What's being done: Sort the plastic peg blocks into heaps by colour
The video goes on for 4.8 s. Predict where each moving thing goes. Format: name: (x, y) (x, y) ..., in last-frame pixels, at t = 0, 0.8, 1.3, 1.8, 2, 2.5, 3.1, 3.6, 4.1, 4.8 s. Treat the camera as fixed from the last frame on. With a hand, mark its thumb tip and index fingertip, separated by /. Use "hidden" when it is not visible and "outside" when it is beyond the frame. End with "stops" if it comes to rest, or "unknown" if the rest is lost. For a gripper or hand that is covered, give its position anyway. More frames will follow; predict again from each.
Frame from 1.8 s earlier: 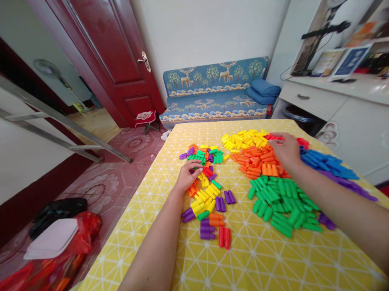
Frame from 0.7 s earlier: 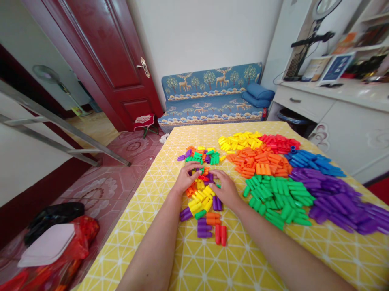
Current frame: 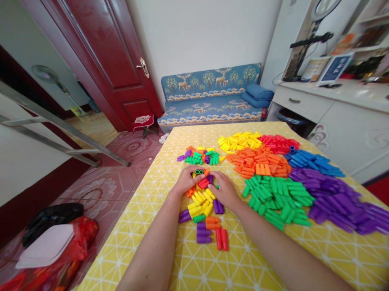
orange peg blocks: (207, 172) (203, 173) (206, 176) (207, 176) (208, 177) (211, 176) (210, 178) (210, 178) (210, 178) (230, 188)
right hand: (211, 185)/(208, 173) (211, 185)/(205, 173) (210, 185)/(206, 171) (210, 186)/(205, 173) (209, 184)/(206, 174) (213, 178)/(210, 177) (212, 179)/(209, 177) (212, 180)/(209, 177) (212, 180)/(209, 177) (227, 187)/(223, 187)

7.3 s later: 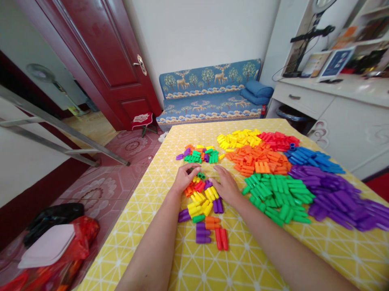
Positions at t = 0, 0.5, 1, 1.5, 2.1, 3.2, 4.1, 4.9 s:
bunch of mixed-colour peg blocks: (199, 154) (199, 154) (199, 154) (199, 154) (202, 155) (206, 160) (196, 176) (188, 179)
orange double peg block: (213, 222) (213, 222) (213, 222) (213, 222) (213, 222) (213, 222) (213, 222) (209, 230)
left hand: (200, 168)/(201, 167) (198, 167)/(200, 166) (197, 167)/(199, 166) (186, 162)/(187, 159) (202, 153)/(197, 147) unknown
right hand: (211, 177)/(213, 167) (213, 173)/(217, 163) (214, 170)/(219, 156) (215, 168)/(219, 154) (215, 167)/(220, 155) (217, 161)/(222, 155) (210, 165)/(206, 165) (213, 251)/(211, 205)

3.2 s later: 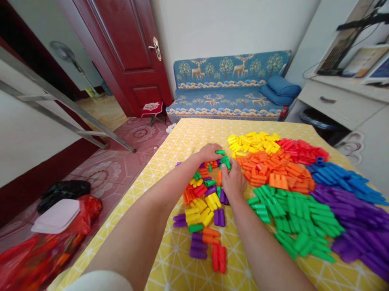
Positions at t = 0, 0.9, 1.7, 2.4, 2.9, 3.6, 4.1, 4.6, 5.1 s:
red double peg block: (219, 258) (219, 258) (215, 268) (200, 219) (203, 214) (203, 226) (204, 237) stops
bunch of mixed-colour peg blocks: (213, 163) (200, 181) (190, 184) (183, 188) (184, 188) (184, 194) (188, 193) stops
purple triple peg block: (198, 247) (198, 247) (198, 247) (182, 211) (180, 217) hidden hidden hidden hidden
orange double peg block: (211, 236) (211, 236) (206, 243) hidden hidden hidden hidden hidden hidden
red peg block: (200, 191) (200, 191) (200, 191) (191, 180) (192, 186) (197, 184) (250, 165) (277, 153) hidden
right hand: (225, 166)/(231, 159) (216, 170)/(212, 168) (207, 269)/(213, 218) (199, 201)/(203, 177) (196, 204)/(195, 182) (196, 203)/(192, 190) (247, 176)/(255, 165) (272, 159)/(281, 152) unknown

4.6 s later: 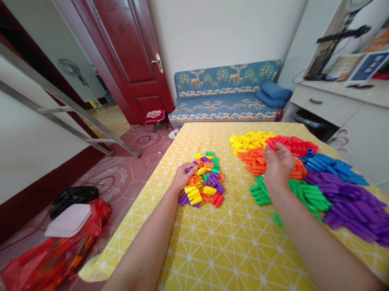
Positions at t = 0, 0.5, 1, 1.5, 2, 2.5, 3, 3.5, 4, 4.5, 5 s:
orange peg block: hidden hidden (192, 183) (220, 165) hidden hidden hidden hidden hidden hidden hidden
yellow double peg block: (209, 190) (209, 190) (209, 190) (209, 190) (209, 191) (211, 194) (203, 217) stops
purple peg block: hidden hidden hidden hidden hidden hidden (214, 184) (213, 184) (332, 161) (368, 165) hidden

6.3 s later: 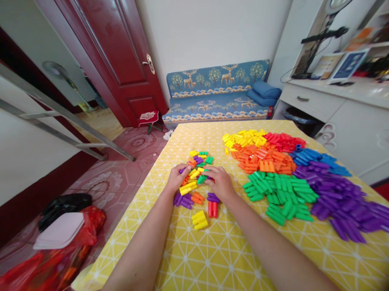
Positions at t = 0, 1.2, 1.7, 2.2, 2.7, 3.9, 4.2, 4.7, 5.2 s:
green peg block: (202, 179) (271, 162) hidden hidden hidden hidden hidden hidden hidden
orange peg block: hidden (216, 180) (216, 180) (218, 163) hidden hidden hidden hidden hidden
left hand: (192, 167)/(194, 168) (194, 170)/(197, 172) (194, 170)/(196, 171) (197, 174)/(198, 168) (199, 179)/(200, 173) (198, 176)/(199, 174) stops
right hand: (206, 179)/(200, 173) (284, 148)/(274, 148) (249, 160)/(251, 166) (214, 167)/(216, 165) (209, 171)/(209, 168) (205, 175)/(205, 169) (204, 175)/(205, 170) (203, 178)/(204, 168) (208, 170)/(211, 166)

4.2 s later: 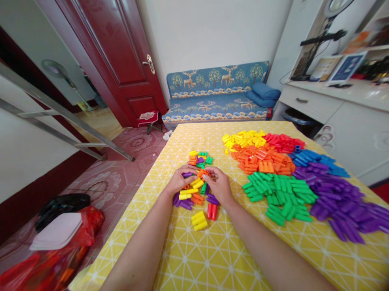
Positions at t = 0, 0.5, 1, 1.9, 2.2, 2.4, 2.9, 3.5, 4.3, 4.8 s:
orange peg block: (204, 174) (204, 174) (209, 169) (208, 170) (207, 171) (207, 172) (213, 167) hidden hidden hidden
orange double peg block: hidden hidden hidden hidden hidden hidden (207, 172) (207, 172) (216, 168) hidden
right hand: (204, 175)/(205, 170) (203, 178)/(204, 168) (208, 171)/(211, 167) (207, 173)/(209, 168) (207, 174)/(208, 168) (207, 175)/(207, 169) (213, 169)/(216, 166) (233, 162)/(228, 163) (217, 165)/(217, 168) (226, 161)/(223, 161)

